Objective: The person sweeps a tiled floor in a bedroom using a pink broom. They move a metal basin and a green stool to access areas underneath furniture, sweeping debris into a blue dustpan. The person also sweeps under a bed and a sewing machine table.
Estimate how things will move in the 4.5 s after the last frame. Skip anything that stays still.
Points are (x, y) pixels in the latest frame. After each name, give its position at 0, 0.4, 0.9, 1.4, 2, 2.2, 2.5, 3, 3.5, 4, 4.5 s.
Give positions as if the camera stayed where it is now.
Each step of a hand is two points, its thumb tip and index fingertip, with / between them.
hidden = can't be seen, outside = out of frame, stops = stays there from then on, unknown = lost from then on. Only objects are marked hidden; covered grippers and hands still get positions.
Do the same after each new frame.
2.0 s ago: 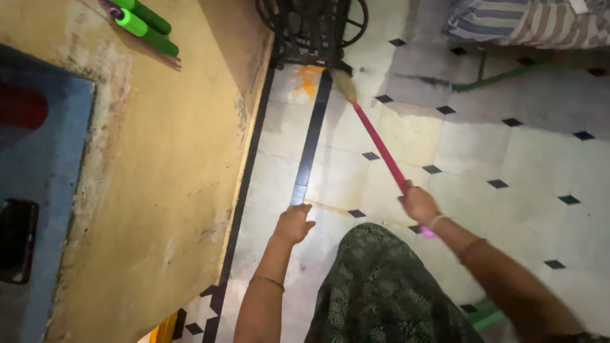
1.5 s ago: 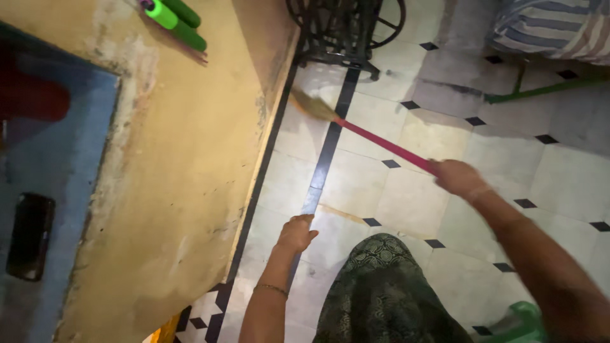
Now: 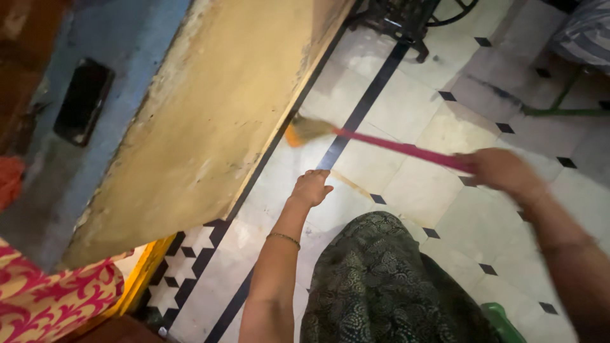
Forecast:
pink-handled broom: (386, 144) (393, 114) (362, 195) (384, 177) (340, 256) (354, 238) (304, 274) outside (405, 189) (297, 325) (465, 157)
left hand: (330, 188)/(326, 172) (303, 210)/(298, 199) (310, 251)/(303, 239) (306, 306)/(297, 286) (303, 334)/(294, 320) outside/(285, 337) outside outside outside outside/(290, 337) (316, 309)/(305, 288)
right hand: (471, 182)/(456, 157) (444, 156)/(434, 139) (439, 226)/(425, 201) (419, 223)/(420, 203) (415, 280)/(402, 256) (430, 274)/(422, 252) (356, 302)/(345, 282) outside/(283, 333) (451, 232)/(441, 204) (365, 328)/(354, 316) (540, 219)/(544, 190)

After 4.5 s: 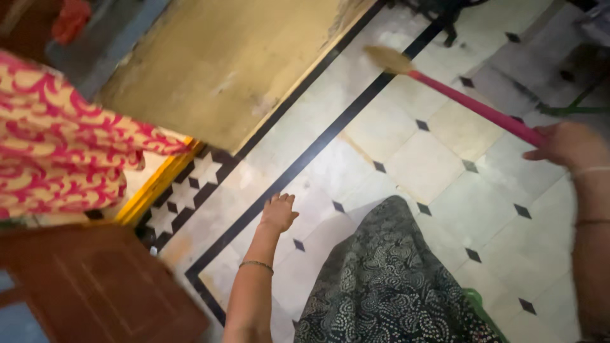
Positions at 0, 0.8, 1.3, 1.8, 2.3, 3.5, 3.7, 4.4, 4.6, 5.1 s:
pink-handled broom: (462, 99) (609, 87) outside outside outside outside outside outside outside outside
left hand: (297, 214)/(292, 197) (437, 87)/(443, 64) outside outside outside outside outside outside outside outside
right hand: (520, 160)/(530, 136) outside outside outside outside (604, 3)/(600, 11) outside (603, 20)/(605, 20) outside outside

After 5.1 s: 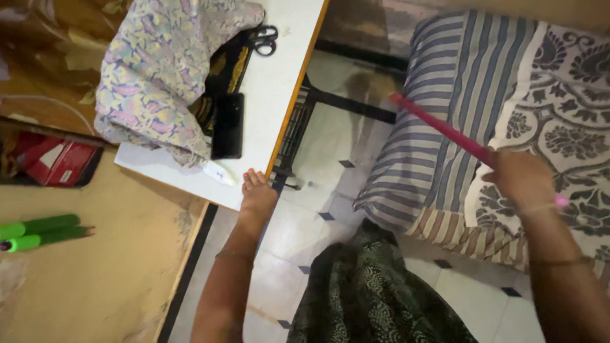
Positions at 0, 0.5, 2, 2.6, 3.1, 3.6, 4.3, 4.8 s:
pink-handled broom: (438, 125) (412, 78) (374, 46) (410, 54) (418, 105) (387, 156) (227, 241) (211, 224)
white-topped sewing machine table: (229, 95) (229, 95) (229, 95) (229, 95) (229, 95) (229, 95) (229, 95) (258, 70)
left hand: (264, 194)/(259, 174) (285, 176)/(278, 160) (291, 108)/(286, 87) (298, 117)/(290, 77) (296, 98)/(296, 73) (358, 193)/(344, 152) (243, 257)/(238, 254) (237, 239)/(218, 233)
right hand: (481, 178)/(485, 158) (448, 114)/(455, 109) (414, 53)/(414, 44) (457, 68)/(445, 57) (474, 108)/(465, 101) (429, 150)/(429, 151) (271, 270)/(247, 265) (279, 148)/(296, 124)

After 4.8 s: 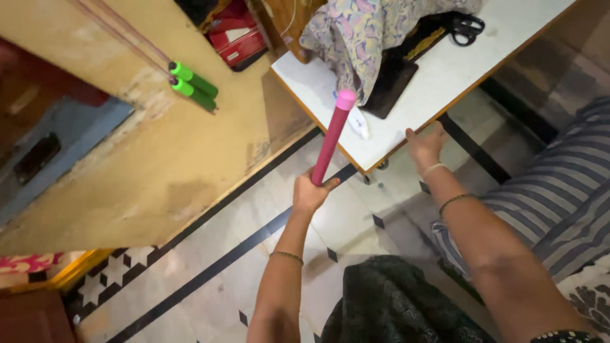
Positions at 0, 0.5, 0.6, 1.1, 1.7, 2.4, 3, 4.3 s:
pink-handled broom: (325, 157) (371, 146) (362, 148) (323, 166) (320, 191) (431, 273) (429, 317) (313, 269)
white-topped sewing machine table: (410, 57) (438, 39) (434, 40) (439, 55) (474, 112) (509, 136) (435, 188) (435, 188)
left hand: (341, 182)/(323, 168) (375, 174)/(336, 156) (375, 167)/(336, 159) (348, 172)/(337, 180) (342, 204)/(330, 205) (459, 290)/(436, 288) (423, 324)/(418, 300) outside/(232, 334)
right hand: (407, 131)/(436, 119) (482, 63)/(493, 68) (485, 54)/(481, 61) (469, 85)/(464, 86) (516, 158)/(501, 162) (547, 193)/(521, 189) (479, 298)/(448, 331) (300, 299)/(305, 301)

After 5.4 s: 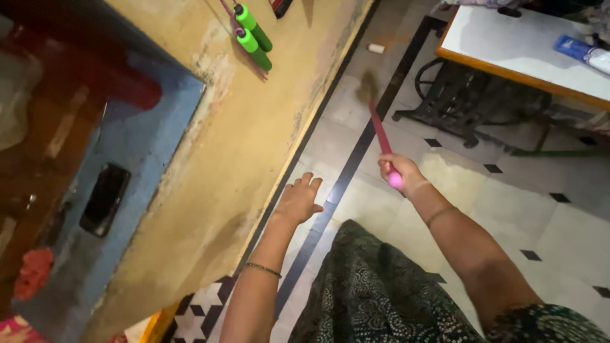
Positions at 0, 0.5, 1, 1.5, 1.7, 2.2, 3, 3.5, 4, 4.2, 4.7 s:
pink-handled broom: (379, 131) (387, 96) (401, 76) (408, 45) (416, 36) (401, 29) outside outside outside outside outside
left hand: (321, 209)/(320, 179) (333, 148)/(337, 123) (336, 120)/(342, 97) (336, 92)/(345, 72) (334, 78)/(342, 61) (340, 58)/(347, 42) (348, 35)/(351, 18) (349, 34)/(349, 18) (354, 21)/(358, 1) (339, 20)/outside (299, 20)/(304, 5)
right hand: (381, 156)/(383, 156) (386, 129)/(388, 129) (389, 112)/(393, 112) (393, 86)/(402, 84) (396, 64)/(401, 68) (385, 54)/(388, 56) outside outside outside outside outside

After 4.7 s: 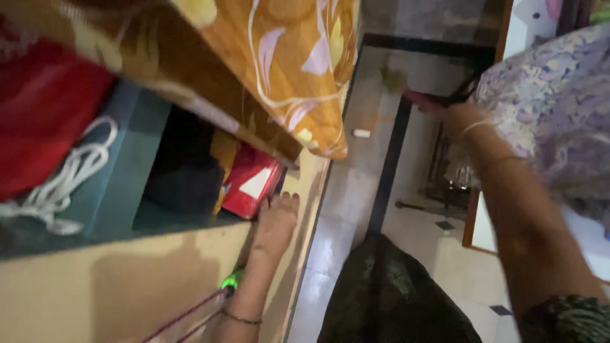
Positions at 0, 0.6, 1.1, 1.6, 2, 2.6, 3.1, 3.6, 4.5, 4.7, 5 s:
pink-handled broom: (417, 98) (416, 114) (430, 142) (412, 165) (415, 151) (388, 231) (445, 293) (383, 285) outside outside outside
small white thread spool: (361, 133) (361, 133) (361, 133) (361, 133) (361, 133) (337, 198) outside stops
left hand: (290, 219)/(293, 202) (287, 222)/(287, 205) (287, 221)/(288, 204) (286, 223)/(287, 208) (300, 241)/(302, 228) (330, 320)/(329, 303) outside/(342, 342) outside outside outside outside
right hand: (458, 140)/(446, 122) (460, 153)/(456, 141) (491, 169)/(475, 155) (454, 195)/(429, 170) (441, 174)/(439, 165) (432, 251)/(431, 246) (548, 320)/(526, 300) (431, 303)/(425, 294) outside outside outside

